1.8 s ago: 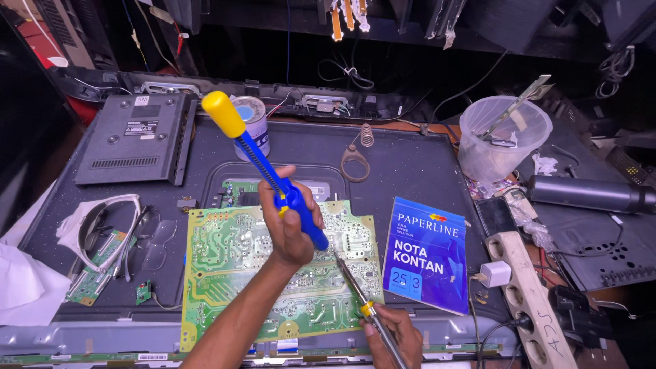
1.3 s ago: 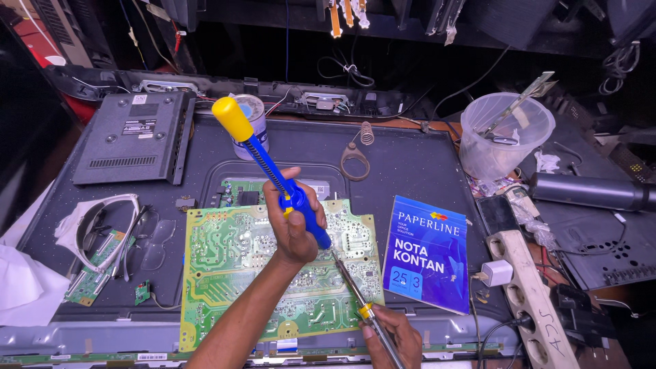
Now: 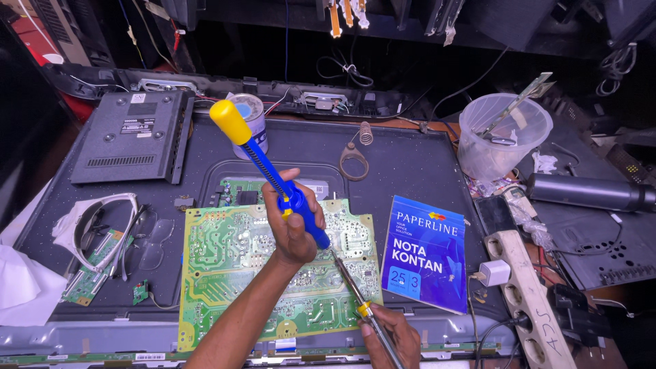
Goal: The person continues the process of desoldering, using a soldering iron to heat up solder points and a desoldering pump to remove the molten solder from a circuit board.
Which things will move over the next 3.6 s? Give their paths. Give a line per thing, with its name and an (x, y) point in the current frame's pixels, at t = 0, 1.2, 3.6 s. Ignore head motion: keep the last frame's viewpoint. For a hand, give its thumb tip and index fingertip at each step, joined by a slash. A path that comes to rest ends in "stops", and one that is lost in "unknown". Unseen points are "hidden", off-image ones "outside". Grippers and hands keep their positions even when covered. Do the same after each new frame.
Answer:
blue and yellow desoldering pump: (284, 191) (283, 190) (376, 357)
soldering iron with yellow collar: (365, 310) (367, 309) (388, 253)
left hand: (295, 216)/(295, 176) (294, 218)/(296, 178) outside/(389, 355)
right hand: (364, 327)/(372, 309) (367, 326)/(372, 311) (412, 274)/(400, 249)

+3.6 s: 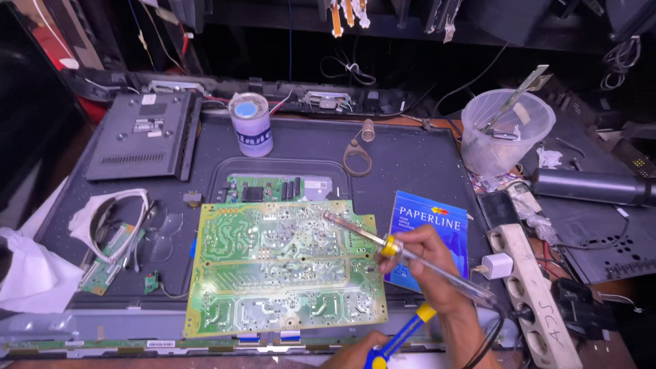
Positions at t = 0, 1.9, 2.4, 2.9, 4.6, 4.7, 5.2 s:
blue and yellow desoldering pump: (383, 353) hidden hidden (351, 362) (279, 184) (291, 176) (311, 171)
soldering iron with yellow collar: (392, 247) hidden hidden (391, 287) (376, 339) (381, 318) (382, 292)

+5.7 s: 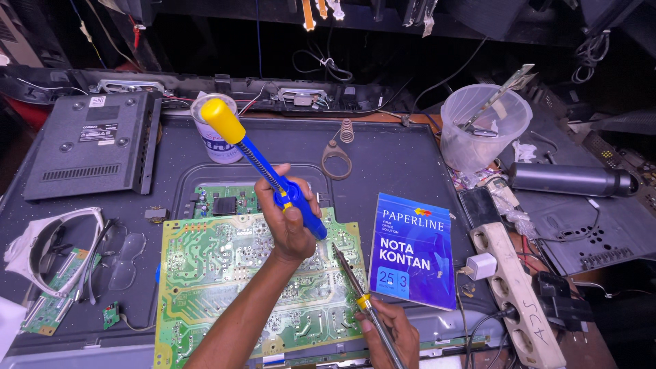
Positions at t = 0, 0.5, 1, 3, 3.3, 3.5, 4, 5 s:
blue and yellow desoldering pump: (280, 186) (286, 189) (292, 190) hidden outside (297, 306) (282, 193) (290, 196)
soldering iron with yellow collar: (365, 301) (364, 302) (364, 302) (331, 360) (447, 287) (386, 308) (367, 304) (365, 304)
left hand: (292, 209)/(287, 172) (296, 214)/(293, 174) (303, 215)/(300, 176) unknown
right hand: (363, 323)/(370, 303) (364, 322)/(370, 302) (363, 321)/(370, 301) outside/(339, 354) (450, 319)/(464, 288) (387, 329)/(398, 310) (364, 327)/(373, 303) (364, 324)/(372, 302)

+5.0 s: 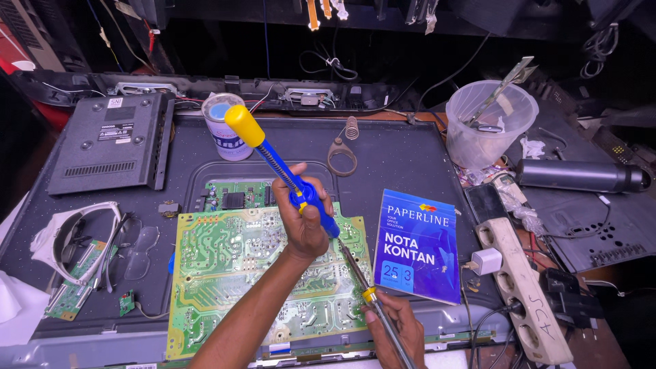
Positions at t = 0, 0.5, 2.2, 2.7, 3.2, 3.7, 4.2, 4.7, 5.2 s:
blue and yellow desoldering pump: (295, 187) (302, 189) hidden hidden (333, 339) (283, 181) (299, 186) (300, 187) (307, 189)
soldering iron with yellow collar: (370, 295) (371, 295) (396, 343) (346, 361) (435, 278) (372, 300) stops
right hand: (369, 314)/(377, 294) (369, 314)/(376, 294) outside/(405, 335) outside/(357, 355) (434, 302)/(450, 275) (369, 318)/(379, 300) stops

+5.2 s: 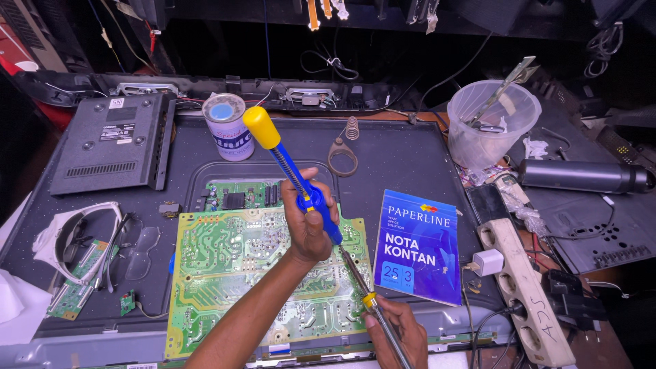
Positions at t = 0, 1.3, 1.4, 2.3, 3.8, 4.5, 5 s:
blue and yellow desoldering pump: (305, 192) hidden hidden (340, 352) (296, 190) (298, 191) (293, 188)
soldering iron with yellow collar: (370, 300) (396, 325) (396, 333) (417, 282) (366, 302) stops
right hand: (367, 319)/(376, 302) (423, 351)/(404, 321) (420, 362)/(406, 327) (416, 304)/(430, 280) (362, 322)/(373, 302) (364, 321)/(373, 301) (369, 317)/(377, 301)

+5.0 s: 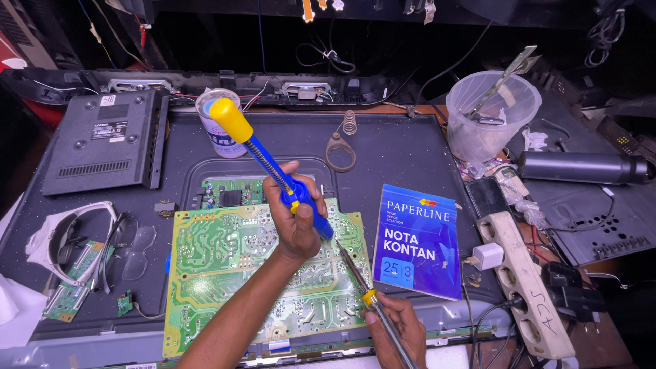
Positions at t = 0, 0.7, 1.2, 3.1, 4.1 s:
blue and yellow desoldering pump: (289, 187) (299, 188) (284, 208) (321, 328) (291, 177)
soldering iron with yellow collar: (370, 297) (369, 297) (384, 300) (418, 284) (368, 300)
left hand: (303, 205)/(295, 170) (315, 207)/(308, 171) (307, 234)/(305, 196) (339, 367)/(337, 333) (303, 194)/(303, 164)
right hand: (369, 314)/(376, 297) (369, 314)/(376, 296) (382, 314)/(394, 297) (415, 306)/(429, 282) (364, 316)/(374, 299)

